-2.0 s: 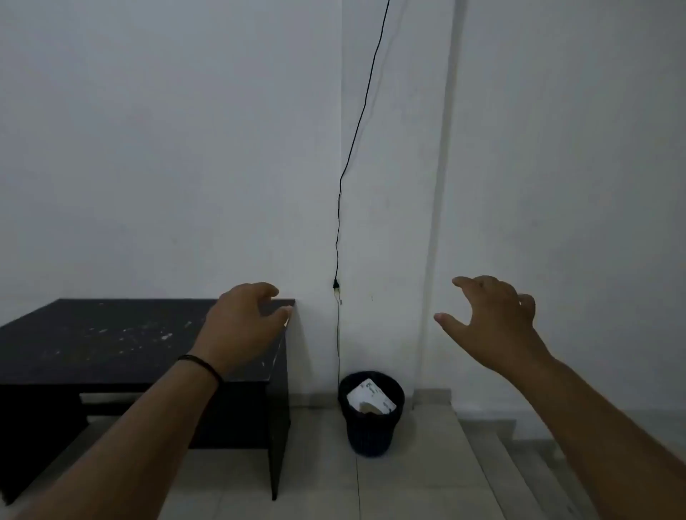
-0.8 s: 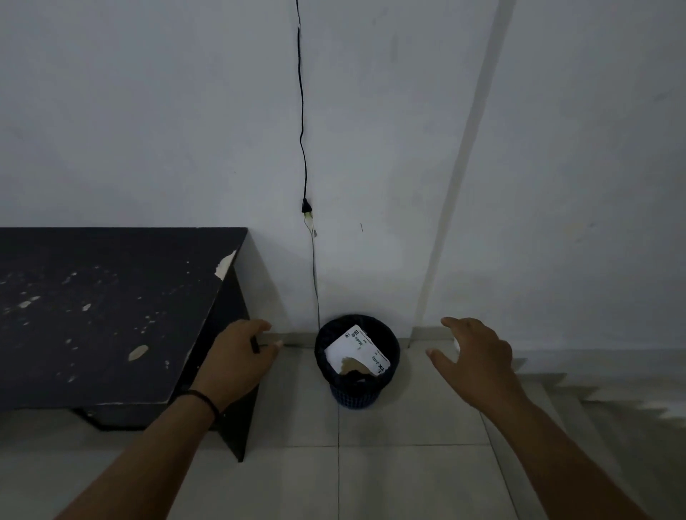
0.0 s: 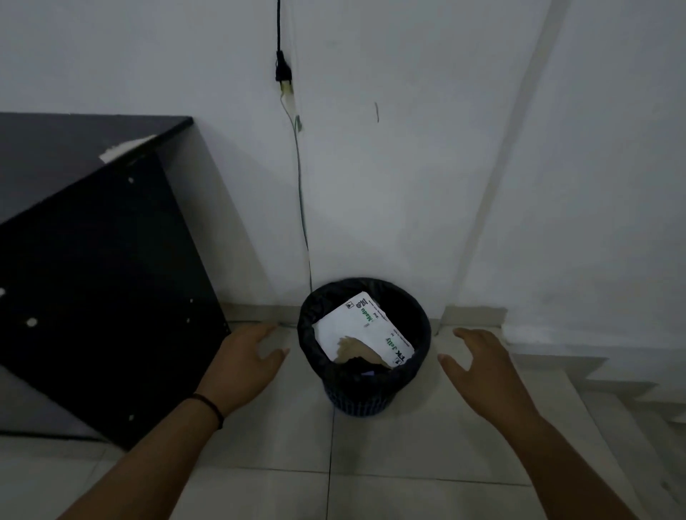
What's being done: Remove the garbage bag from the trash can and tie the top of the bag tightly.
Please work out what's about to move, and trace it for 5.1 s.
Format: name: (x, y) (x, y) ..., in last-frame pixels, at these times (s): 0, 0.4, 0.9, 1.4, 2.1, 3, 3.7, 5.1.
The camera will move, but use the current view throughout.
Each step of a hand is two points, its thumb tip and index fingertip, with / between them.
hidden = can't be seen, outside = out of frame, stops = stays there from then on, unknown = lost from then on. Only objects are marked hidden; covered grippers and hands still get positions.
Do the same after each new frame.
black garbage bag with red drawstrings: (363, 338) (363, 338) (363, 338) (364, 332) (364, 363) (359, 393) (361, 390) (366, 396)
blue plastic mesh trash can: (362, 367) (362, 367) (362, 367) (365, 355) (364, 379) (358, 405) stops
left hand: (287, 347)/(280, 323) (288, 357)/(277, 334) (316, 295)/(308, 286) (317, 297)/(312, 288) (313, 316)/(317, 317) (307, 327)/(306, 339) (319, 320)/(316, 318) (314, 328)/(321, 325)
right hand: (440, 358)/(451, 332) (425, 356)/(436, 335) (409, 304)/(414, 294) (405, 301)/(419, 287) (421, 330)/(421, 312) (402, 341)/(413, 321) (408, 341)/(403, 326) (388, 319)/(381, 320)

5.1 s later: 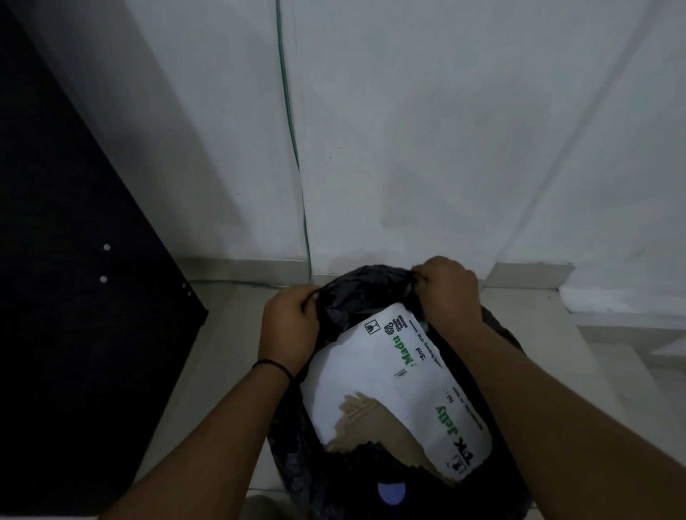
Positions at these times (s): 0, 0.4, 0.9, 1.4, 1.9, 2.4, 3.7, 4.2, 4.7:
black garbage bag with red drawstrings: (394, 402) (405, 409) (398, 415) (403, 400) (399, 412) (395, 407) (389, 416) (383, 426) (375, 434)
left hand: (310, 294)/(321, 289) (308, 290)/(319, 285) (315, 321)/(309, 280) (297, 291)/(308, 294) (309, 309)/(305, 297) (299, 286)/(303, 304) (309, 289)/(309, 298) (277, 344)/(281, 343) (248, 418)/(239, 417)
right hand: (431, 280)/(417, 281) (437, 318)/(436, 333) (457, 300)/(454, 283) (465, 267)/(453, 278) (447, 322)/(450, 328) (464, 327)/(470, 315) (471, 329)/(475, 346) (538, 348)/(542, 374) (520, 404)/(535, 430)

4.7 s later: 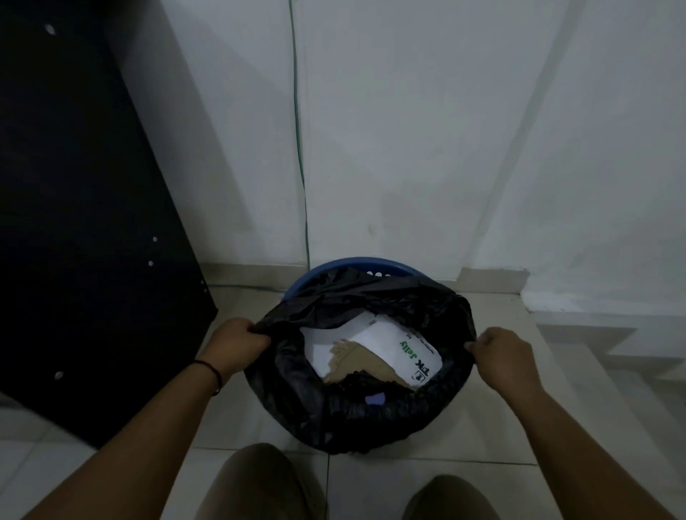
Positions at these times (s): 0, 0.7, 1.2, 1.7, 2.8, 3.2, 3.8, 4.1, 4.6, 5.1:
black garbage bag with red drawstrings: (361, 360) (370, 334) (368, 333) (383, 340) (391, 348) (389, 348) (375, 261) (376, 276) (386, 272) (381, 268)
left hand: (272, 342)/(263, 349) (275, 256)/(253, 249) (373, 396)/(365, 364) (363, 309)/(363, 308) (303, 271)/(296, 252) (297, 256)/(291, 254) (286, 164)/(245, 131) (292, 266)/(283, 277) (241, 219)/(236, 219) (242, 132)/(215, 159)
right hand: (465, 342)/(476, 360) (371, 372)/(374, 371) (374, 475)/(400, 425) (489, 348)/(501, 335) (464, 283)/(458, 264) (452, 261)/(453, 263) (473, 146)/(512, 143) (455, 293)/(447, 291) (561, 239)/(562, 249) (536, 121)/(592, 63)

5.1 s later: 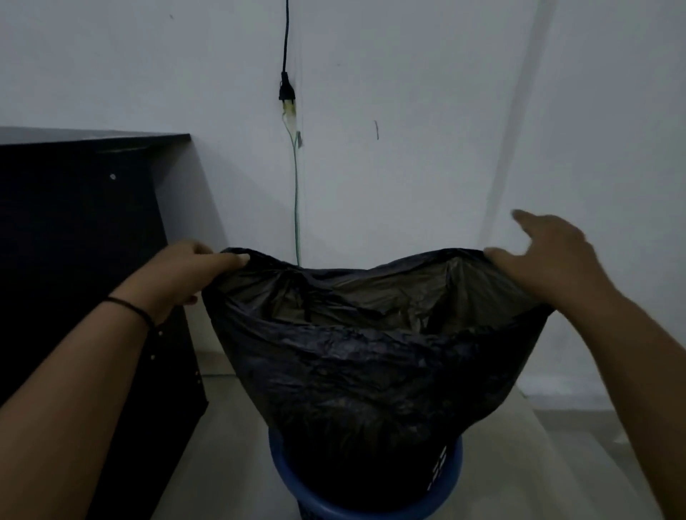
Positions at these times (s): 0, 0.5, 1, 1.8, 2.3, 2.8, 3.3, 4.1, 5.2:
black garbage bag with red drawstrings: (370, 365) (368, 352) (379, 354) (353, 366) (362, 364) (335, 374) (342, 364) (367, 302) (345, 302)
blue plastic mesh trash can: (364, 472) (364, 472) (364, 472) (365, 489) (357, 480) (455, 402) stops
left hand: (256, 258)/(232, 275) (244, 255)/(243, 258) (347, 319)/(344, 288) (384, 516)/(382, 504) (301, 467)/(322, 459) (288, 297)/(279, 312) (289, 322)/(298, 322) (255, 240)/(260, 243) (447, 229)/(427, 238)
right hand: (480, 248)/(513, 207) (440, 247)/(442, 252) (454, 288)/(472, 285) (440, 298)/(440, 299) (452, 315)/(451, 319) (383, 276)/(413, 302) (400, 305)/(400, 309) (357, 234)/(357, 202) (449, 205)/(452, 211)

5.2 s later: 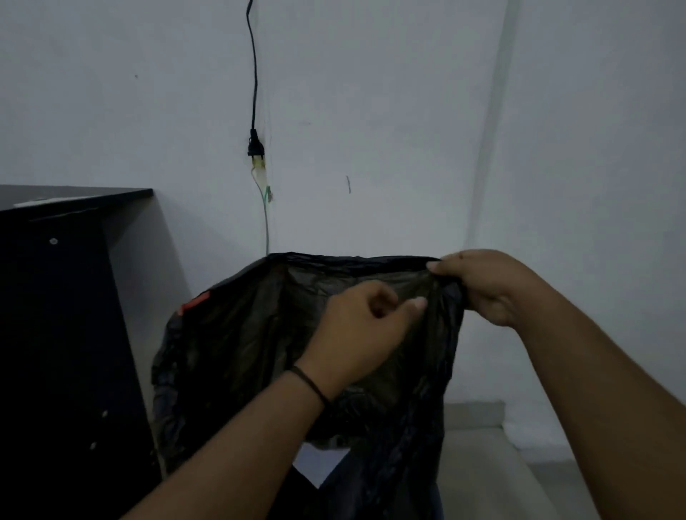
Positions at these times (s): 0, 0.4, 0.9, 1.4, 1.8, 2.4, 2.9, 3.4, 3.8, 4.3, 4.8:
black garbage bag with red drawstrings: (316, 381) (309, 374) (312, 380) (324, 386) (329, 394) (350, 409) (363, 410) (332, 417) (323, 413) (322, 419) (311, 422)
left hand: (423, 301)/(403, 309) (415, 305)/(431, 305) (453, 307)/(437, 321) (439, 305)/(432, 314) (442, 305)/(431, 313) (457, 308)/(451, 305) (489, 294)/(460, 296) (419, 299)/(408, 318) (402, 291)/(387, 321) (411, 315)/(398, 334) (228, 316)/(185, 327)
right hand: (424, 268)/(427, 275) (432, 284)/(431, 296) (441, 290)/(437, 299) (448, 337)/(450, 357) (461, 333)/(458, 350) (513, 243)/(504, 247) (512, 186)/(504, 194) (580, 235)/(539, 259) (466, 287)/(452, 304) (415, 276)/(397, 286) (413, 253)/(388, 264)

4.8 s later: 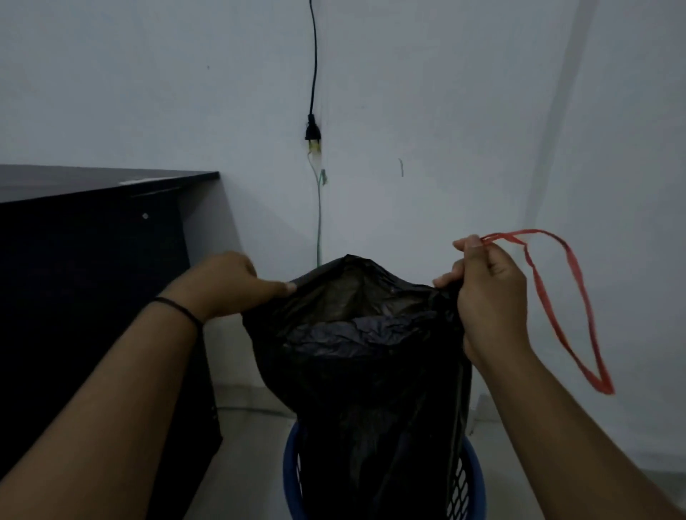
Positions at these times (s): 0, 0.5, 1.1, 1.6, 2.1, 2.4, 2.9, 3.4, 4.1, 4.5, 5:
black garbage bag with red drawstrings: (370, 386) (371, 391) (377, 380) (387, 372) (394, 370) (392, 386) (380, 376) (382, 372) (380, 375) (387, 382) (385, 376)
left hand: (295, 286)/(257, 295) (276, 270)/(267, 284) (269, 227)/(252, 250) (364, 91)/(370, 106) (445, 123)/(417, 132) (414, 261)/(416, 257) (382, 192)/(385, 203) (376, 121)/(393, 118) (422, 167)/(429, 165) (422, 173)/(427, 171) (406, 166)/(413, 162)
right hand: (475, 234)/(449, 244) (474, 237)/(454, 246) (486, 232)/(464, 241) (430, 231)/(423, 243) (408, 222)/(411, 238) (412, 222)/(397, 230) (431, 246)/(411, 244) (439, 210)/(430, 216) (396, 248)/(379, 252) (423, 290)/(417, 286) (439, 277)/(432, 265)

